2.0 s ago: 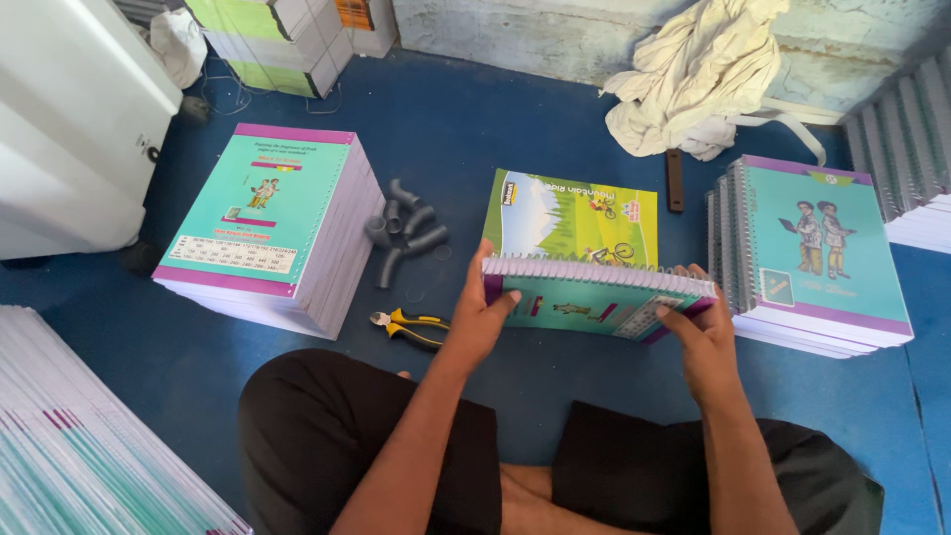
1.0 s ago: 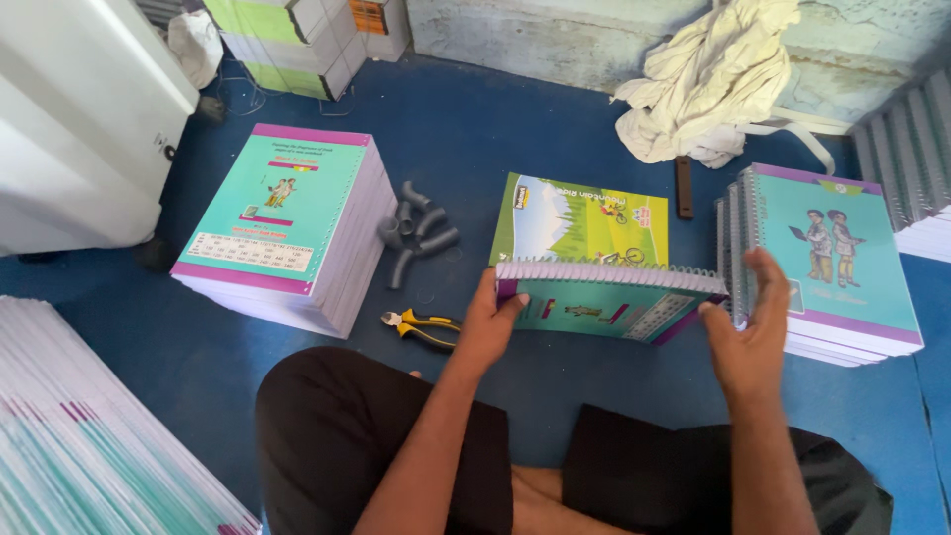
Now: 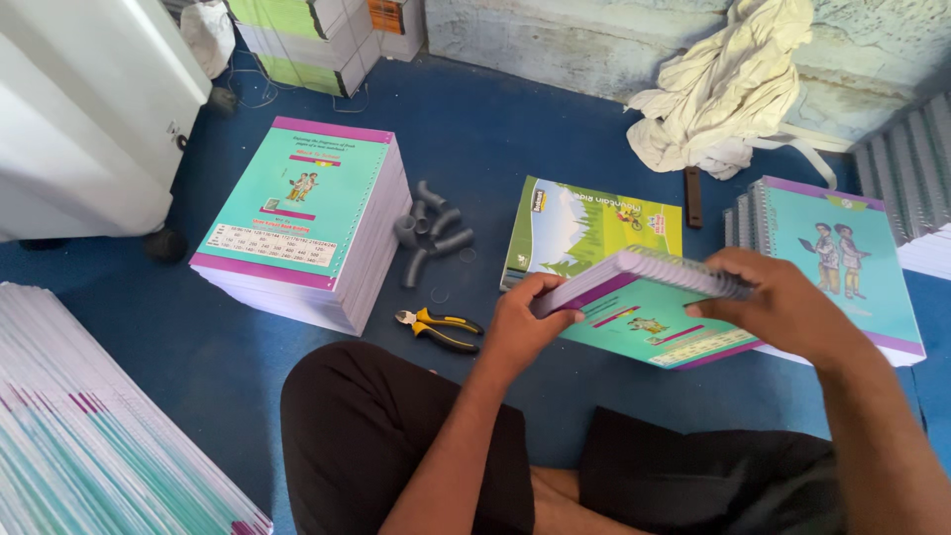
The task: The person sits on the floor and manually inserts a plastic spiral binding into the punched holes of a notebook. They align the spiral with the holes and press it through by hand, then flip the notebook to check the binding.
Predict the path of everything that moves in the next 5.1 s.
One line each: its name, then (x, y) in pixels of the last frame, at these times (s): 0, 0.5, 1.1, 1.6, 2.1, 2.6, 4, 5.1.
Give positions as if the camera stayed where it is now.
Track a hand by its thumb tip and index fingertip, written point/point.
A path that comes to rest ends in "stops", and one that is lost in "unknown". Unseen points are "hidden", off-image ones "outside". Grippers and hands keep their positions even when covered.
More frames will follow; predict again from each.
teal and purple spiral notebook: (648, 309) (690, 292) (681, 265) (662, 261) (617, 258) (633, 263) (612, 305) (614, 309)
left hand: (584, 316)/(568, 286) (558, 290)/(550, 273) (699, 207)/(668, 212) (692, 216)/(644, 221) (647, 228)/(607, 204) (633, 253)/(641, 230) (522, 278)/(533, 257) (547, 293)/(535, 273)
right hand: (685, 312)/(700, 287) (717, 294)/(743, 271) (692, 226)/(717, 223) (662, 255)/(656, 235) (694, 262)/(649, 216) (696, 261)/(759, 240) (672, 325)/(683, 307) (679, 314)/(689, 306)

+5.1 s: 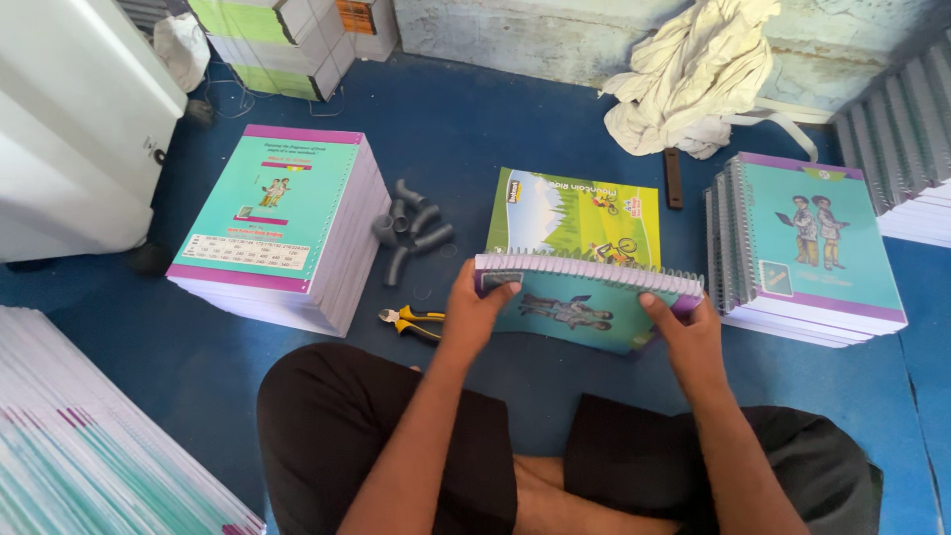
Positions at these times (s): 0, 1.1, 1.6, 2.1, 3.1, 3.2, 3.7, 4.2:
left hand: (516, 286)/(503, 266) (516, 278)/(502, 255) (538, 265)/(538, 223) (681, 299)/(674, 285) (672, 299)/(672, 261) (656, 300)/(655, 265) (657, 306)/(660, 271) (673, 296)/(673, 271)
right hand: (647, 299)/(658, 290) (648, 294)/(659, 279) (648, 298)/(661, 284) (651, 306)/(660, 290) (654, 306)/(659, 288) (651, 301)/(658, 287) (652, 302)/(660, 282) (688, 299)/(686, 286)

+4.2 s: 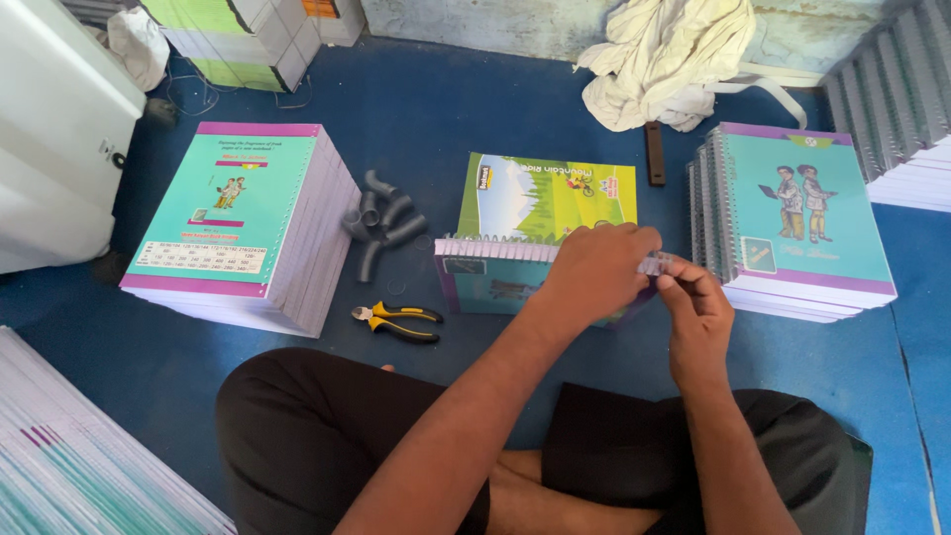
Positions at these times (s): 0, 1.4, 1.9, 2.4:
left hand: (649, 279)/(648, 253) (666, 284)/(661, 267) (667, 275)/(660, 254) (657, 272)/(658, 270)

